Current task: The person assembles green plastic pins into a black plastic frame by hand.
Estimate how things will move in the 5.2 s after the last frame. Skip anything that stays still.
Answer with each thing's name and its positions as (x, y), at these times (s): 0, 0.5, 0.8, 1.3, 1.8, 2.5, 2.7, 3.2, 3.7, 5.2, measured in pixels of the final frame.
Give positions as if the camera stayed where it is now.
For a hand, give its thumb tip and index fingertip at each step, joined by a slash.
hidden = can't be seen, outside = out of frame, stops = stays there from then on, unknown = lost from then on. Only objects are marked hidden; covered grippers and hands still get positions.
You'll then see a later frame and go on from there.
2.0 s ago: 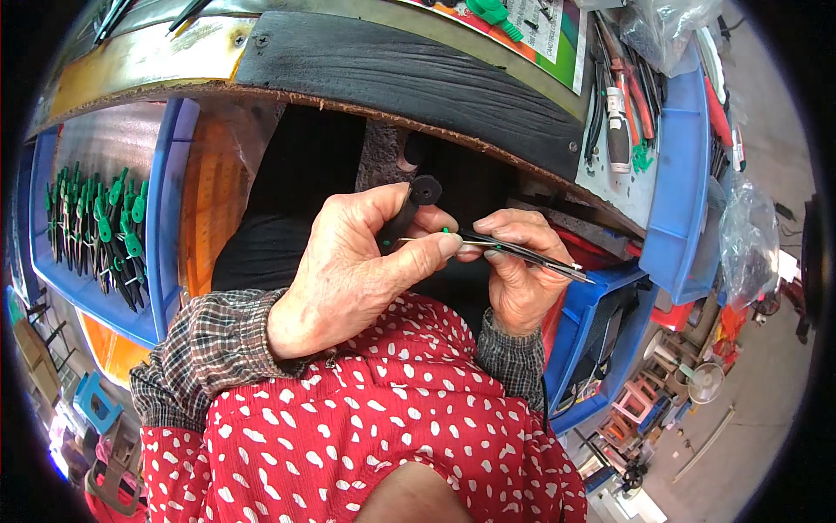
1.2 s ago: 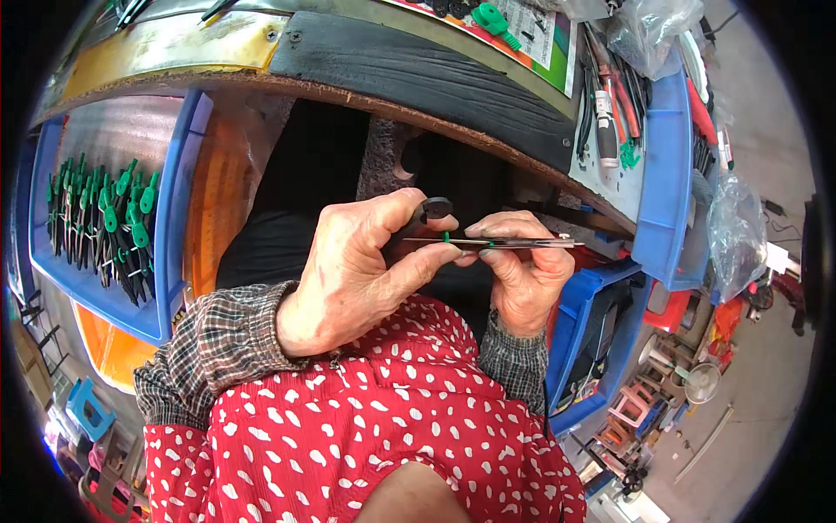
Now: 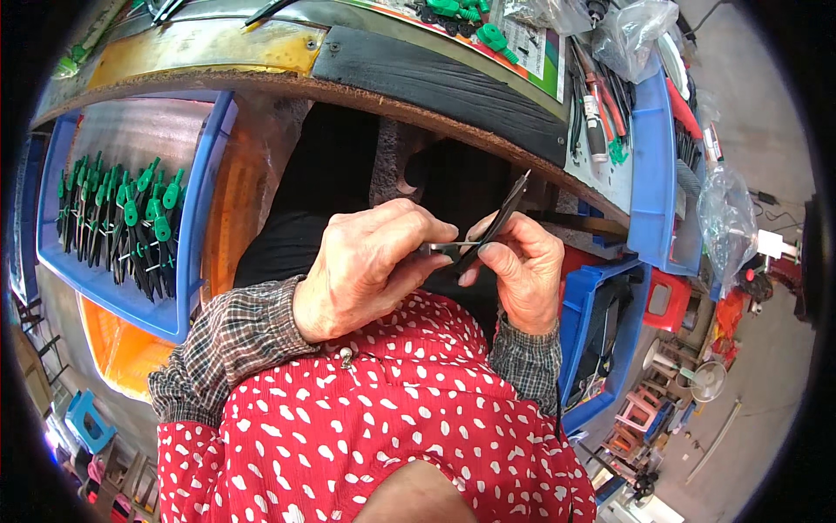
black drawing compass with green thumbwheel: (460, 245) (449, 251) (443, 249) (436, 230) (434, 228) (428, 219) (428, 218) (424, 217) (431, 203) (424, 206)
left hand: (431, 262)/(447, 232) (426, 271)/(436, 241) (429, 268)/(434, 237) (425, 245)/(425, 219) (422, 247)/(419, 217) (424, 236)/(418, 209) (416, 223)/(429, 209) (416, 224)/(431, 182) (429, 209)/(433, 147) (424, 196)/(430, 151)
right hand: (482, 247)/(475, 230) (477, 253)/(496, 207) (474, 248)/(485, 212) (484, 237)/(464, 217) (468, 229)/(459, 222) (467, 222)/(455, 219) (469, 218)/(457, 213) (462, 211)/(458, 198) (396, 273)/(472, 163) (404, 262)/(448, 179)

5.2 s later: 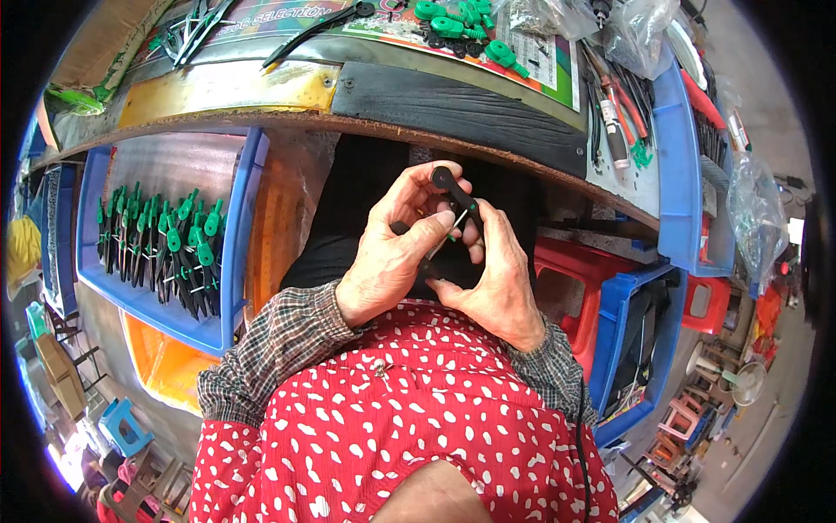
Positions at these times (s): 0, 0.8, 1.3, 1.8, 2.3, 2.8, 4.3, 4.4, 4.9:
black drawing compass with green thumbwheel: (452, 225) (436, 236) (439, 238) (440, 226) (430, 228) (424, 229) (419, 235) stops
left hand: (450, 217)/(454, 173) (431, 186)/(441, 203) (447, 195)/(448, 190) (420, 215)/(425, 199) (414, 203)/(429, 187) (416, 199)/(433, 187) (418, 201)/(431, 198) stops
right hand: (437, 279)/(474, 198) (431, 274)/(451, 217) (433, 268)/(450, 231) (432, 261)/(452, 227) (458, 238)/(437, 247) (448, 244)/(430, 247) (415, 234)/(416, 234) (417, 236)/(418, 242) (420, 241)/(424, 245)

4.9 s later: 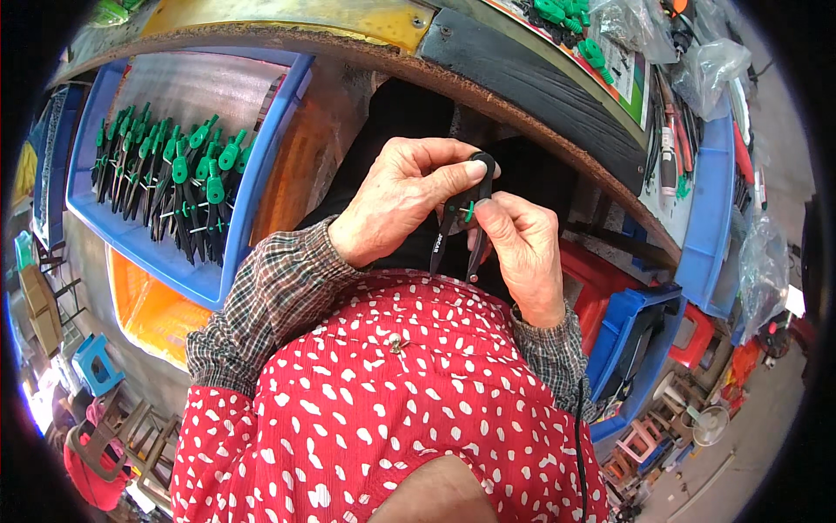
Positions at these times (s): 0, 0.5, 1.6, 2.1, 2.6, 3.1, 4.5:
black drawing compass with green thumbwheel: (468, 211) (463, 210) (461, 208) (465, 207) (462, 209) (462, 208) (455, 191)
left hand: (477, 173)/(488, 171) (480, 173)/(489, 171) (475, 171)/(484, 171) (475, 172)/(482, 170) (471, 167)/(482, 167) (470, 169)/(482, 167) (445, 238)/(438, 233)
right hand: (470, 218)/(470, 223) (465, 216)/(464, 219) (463, 221)/(466, 221) (456, 224)/(458, 212) (453, 238)/(453, 210) (453, 233)/(455, 208) (451, 215)/(455, 192)

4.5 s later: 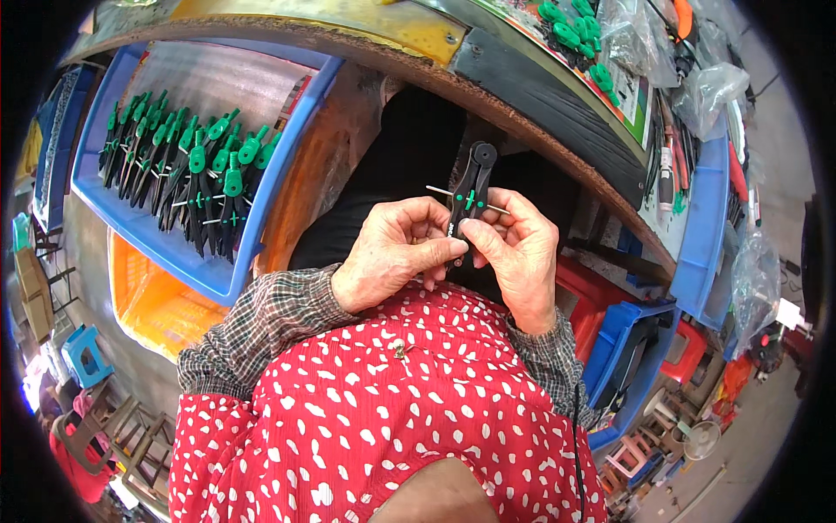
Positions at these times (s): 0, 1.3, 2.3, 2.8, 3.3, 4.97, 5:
black drawing compass with green thumbwheel: (470, 200) (443, 202) (310, 80) outside outside stops
left hand: (459, 244)/(453, 239) (439, 249)/(438, 240) (311, 150)/(310, 140) outside outside outside outside
right hand: (467, 222)/(470, 201) (441, 225)/(446, 200) (459, 215)/(456, 202) (470, 207)/(467, 197) (483, 204)/(478, 196) outside outside

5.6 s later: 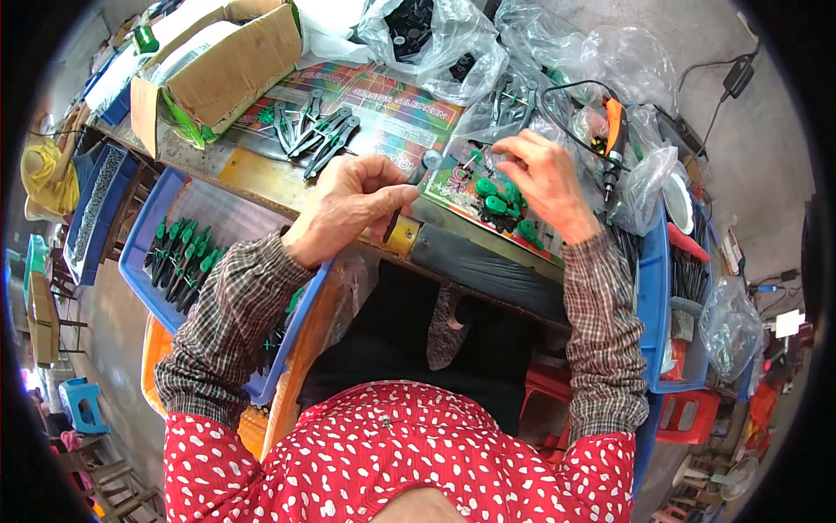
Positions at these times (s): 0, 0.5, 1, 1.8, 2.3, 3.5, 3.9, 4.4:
single black compass leg: (411, 186) (391, 236) (391, 275) (410, 324) (412, 317) (413, 321) (414, 324) (399, 320)
metal pin with green thumbwheel: (474, 156) (476, 157) (487, 260) (457, 337) (454, 329) (450, 334) (449, 339) (444, 348)
left hand: (412, 197)/(404, 200) (391, 247)/(386, 247) (390, 292)/(387, 291) (425, 332)/(416, 334) (418, 324)/(412, 328) (424, 335)/(417, 331) (424, 339)/(417, 332) (398, 336)/(400, 323)
right hand: (503, 166)/(501, 153) (485, 160)/(482, 148) (489, 271)/(500, 254) (454, 345)/(471, 330) (478, 324)/(477, 336) (465, 335)/(468, 338) (450, 349)/(458, 332) (437, 361)/(448, 343)

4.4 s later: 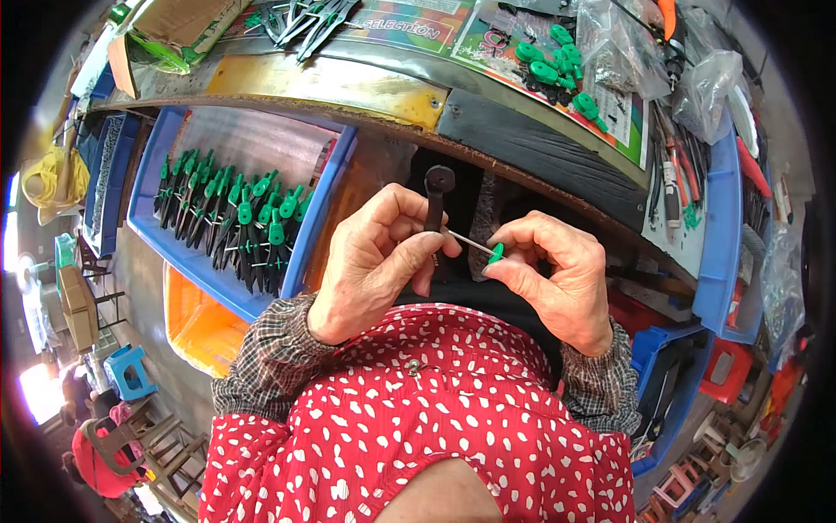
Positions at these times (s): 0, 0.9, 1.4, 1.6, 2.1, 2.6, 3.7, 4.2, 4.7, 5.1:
single black compass leg: (434, 216) (367, 261) (352, 260) (351, 258) (360, 260) (370, 271) (389, 271) (394, 274) (390, 272) (388, 267)
metal pin with green thumbwheel: (496, 254) (422, 282) (401, 278) (397, 276) (402, 274) (412, 278) stops
left hand: (434, 238)/(436, 220) (362, 272)/(370, 250) (346, 272)/(358, 250) (346, 271)/(358, 249) (359, 272)/(365, 252) (373, 278)/(382, 262) (382, 283)/(388, 272) (390, 294)/(386, 285) stops
right hand: (487, 271)/(502, 247) (418, 300)/(428, 272) (398, 296)/(405, 267) (396, 294)/(402, 264) (401, 291)/(407, 264) (411, 296)/(421, 272) (425, 290)/(422, 265) (424, 287)/(415, 266) (411, 302)/(425, 275) (406, 297)/(413, 263)

